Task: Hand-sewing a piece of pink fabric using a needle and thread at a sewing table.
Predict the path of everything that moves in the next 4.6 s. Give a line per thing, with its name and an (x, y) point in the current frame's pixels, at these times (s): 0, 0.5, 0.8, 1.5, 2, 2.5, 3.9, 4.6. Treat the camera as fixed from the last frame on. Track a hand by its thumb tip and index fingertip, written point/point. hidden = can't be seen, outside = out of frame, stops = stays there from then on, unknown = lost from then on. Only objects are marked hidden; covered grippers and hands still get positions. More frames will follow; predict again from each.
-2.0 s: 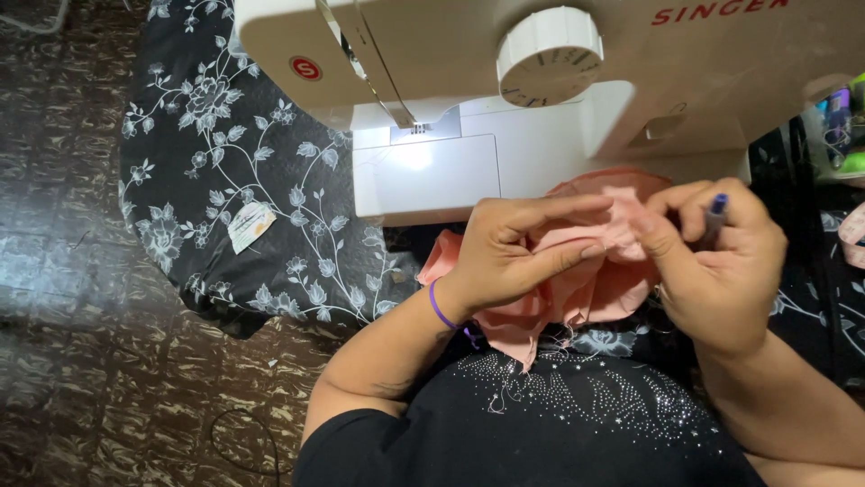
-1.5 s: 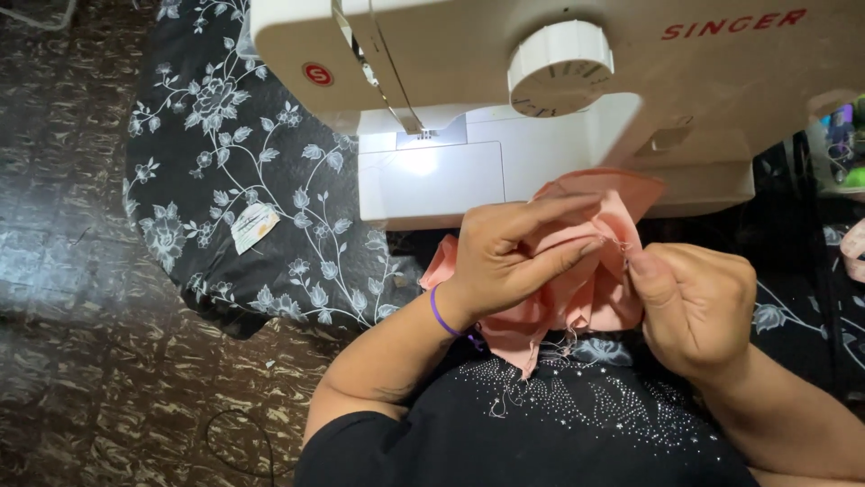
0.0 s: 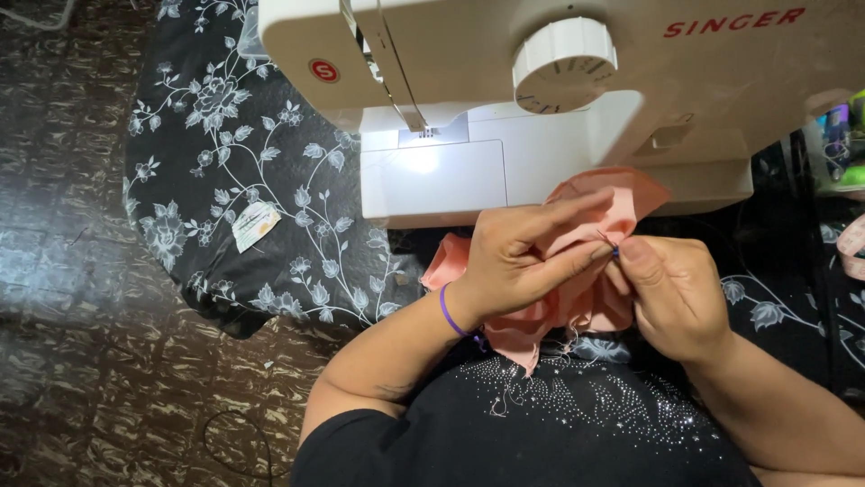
blue-handled seam ripper: (618, 252) (615, 247) (617, 246) (682, 232) (733, 221) (712, 214) (825, 228) (798, 245)
left hand: (601, 248)/(605, 197) (597, 246)/(601, 194) (601, 247)/(606, 194) (591, 232)/(570, 168) (614, 255)/(569, 262) (606, 261)/(615, 213) (602, 254)/(605, 203) (613, 273)/(624, 225)
right hand: (630, 238)/(629, 304) (627, 236)/(625, 296) (630, 235)/(628, 294) (643, 231)/(623, 282) (650, 217)/(704, 245) (638, 223)/(688, 243) (715, 222)/(769, 245) (726, 204)/(757, 261)

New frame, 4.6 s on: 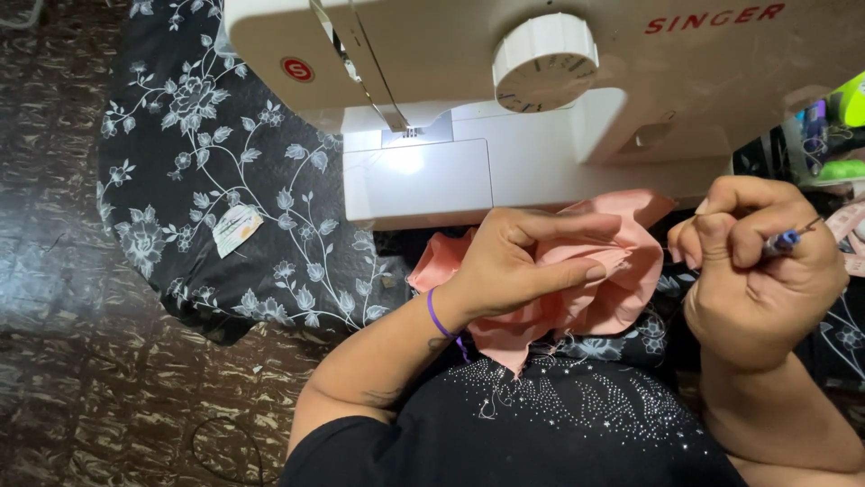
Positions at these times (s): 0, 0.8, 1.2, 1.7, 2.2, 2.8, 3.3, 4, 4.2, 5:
pink fabric piece: (560, 287) (557, 273) (557, 271) (553, 266) (554, 275) (549, 268) stops
blue-handled seam ripper: (781, 243) (671, 281) (685, 298) (836, 172) (733, 218) (605, 254) stops
left hand: (600, 274)/(610, 225) (579, 232)/(583, 205) (574, 227)/(573, 182) (558, 212)/(565, 192) (586, 247)/(585, 223) (577, 244)/(573, 215) stops
right hand: (710, 203)/(741, 260) (590, 236)/(649, 283) (621, 248)/(659, 293) (827, 184)/(853, 172) (628, 222)/(701, 231) (608, 255)/(628, 301) stops

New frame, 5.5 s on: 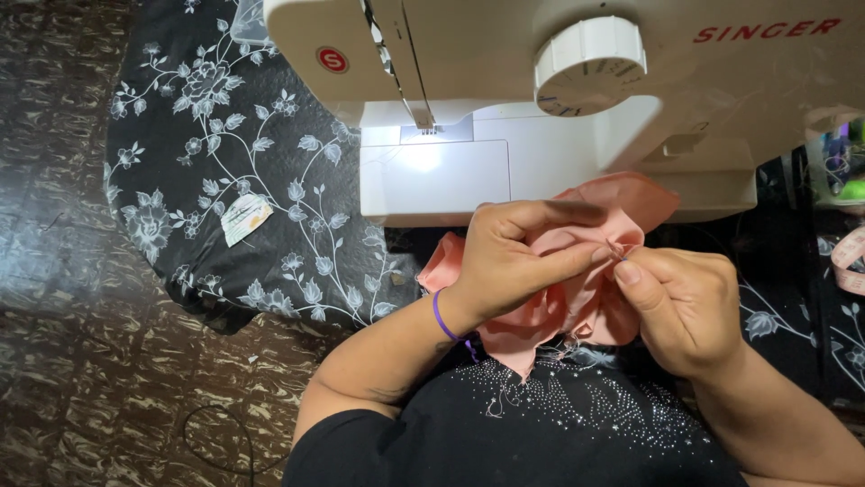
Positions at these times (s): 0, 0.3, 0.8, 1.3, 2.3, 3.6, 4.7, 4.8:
blue-handled seam ripper: (626, 260) (637, 264) (626, 261) (625, 261) (618, 254) (740, 255) (632, 262) (632, 262)
left hand: (604, 252)/(600, 229) (602, 251)/(600, 226) (600, 248)/(596, 221) (605, 250)/(596, 223) (604, 251)/(606, 229) (614, 264)/(527, 258) (601, 246)/(597, 194) (600, 246)/(596, 198)
right hand: (626, 262)/(638, 310) (641, 264)/(640, 312) (630, 263)/(651, 316) (628, 262)/(642, 316) (621, 260)/(623, 299) (658, 235)/(711, 280) (629, 263)/(659, 314) (628, 261)/(654, 312)

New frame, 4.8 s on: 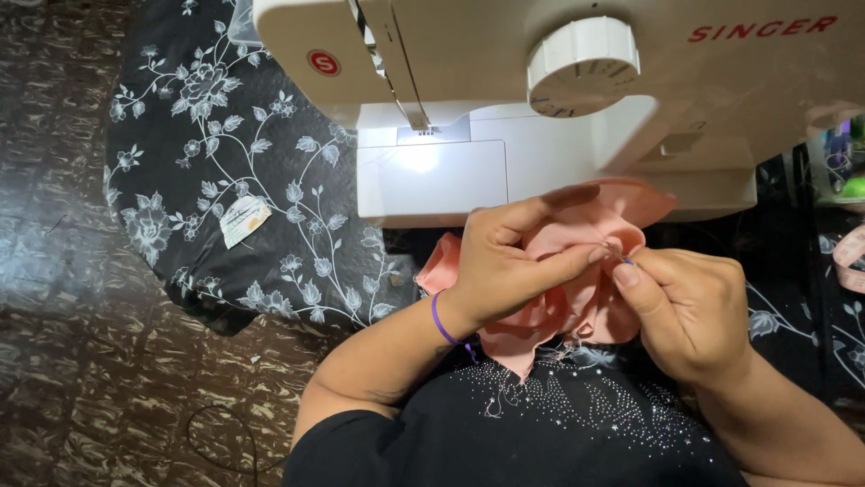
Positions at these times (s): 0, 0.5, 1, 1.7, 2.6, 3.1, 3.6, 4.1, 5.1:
left hand: (598, 247)/(594, 198) (596, 252)/(593, 209) (596, 252)/(592, 213) (598, 252)/(587, 223) (597, 251)/(590, 218) (598, 251)/(590, 221) (603, 256)/(596, 221) (600, 251)/(596, 228) (596, 252)/(591, 218)

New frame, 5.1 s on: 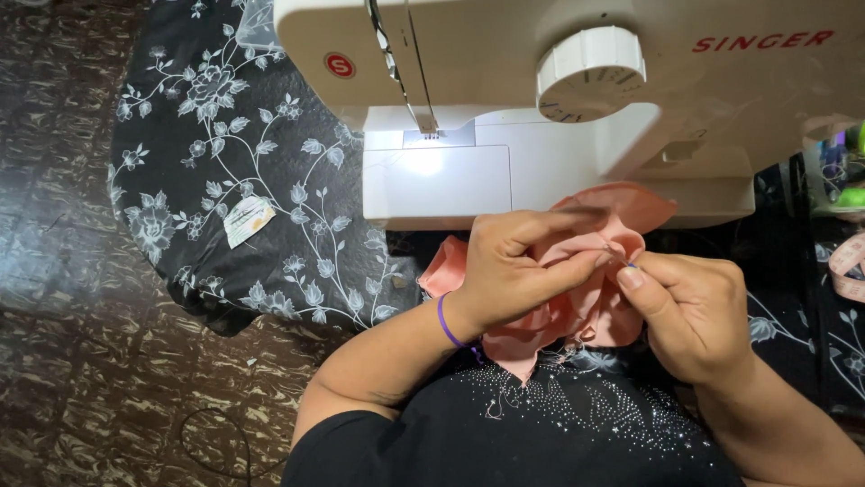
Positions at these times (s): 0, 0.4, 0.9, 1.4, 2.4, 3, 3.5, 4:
blue-handled seam ripper: (631, 265) (631, 263) (699, 255) (693, 253) (643, 278) stops
left hand: (598, 254)/(593, 221) (596, 254)/(596, 220) (602, 263)/(605, 227) (604, 264)/(610, 229) (597, 258)/(593, 202) (598, 258)/(596, 206) stops
right hand: (629, 268)/(655, 320) (629, 266)/(655, 317) (652, 242)/(658, 236) (651, 238)/(651, 251) (635, 281)/(617, 286) stops

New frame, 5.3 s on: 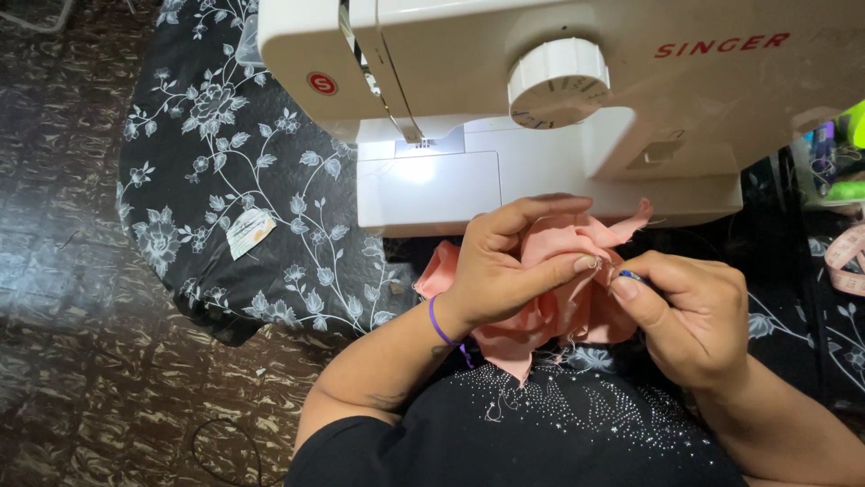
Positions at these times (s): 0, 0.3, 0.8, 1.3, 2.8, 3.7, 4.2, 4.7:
blue-handled seam ripper: (630, 276) (631, 281) (631, 278) (635, 262) (627, 273) (622, 272) (620, 272) (669, 279)
left hand: (587, 262)/(584, 204) (599, 278)/(606, 214) (602, 284)/(603, 213) (600, 284)/(602, 223) (592, 264)/(581, 184) (587, 259)/(580, 186) (587, 261)/(587, 188) (593, 270)/(601, 196)
right hand: (621, 278)/(606, 286) (623, 285)/(608, 282) (633, 283)/(618, 308) (639, 266)/(627, 303) (625, 276)/(616, 292) (620, 275)/(612, 287) (618, 276)/(610, 288) (667, 291)/(654, 308)

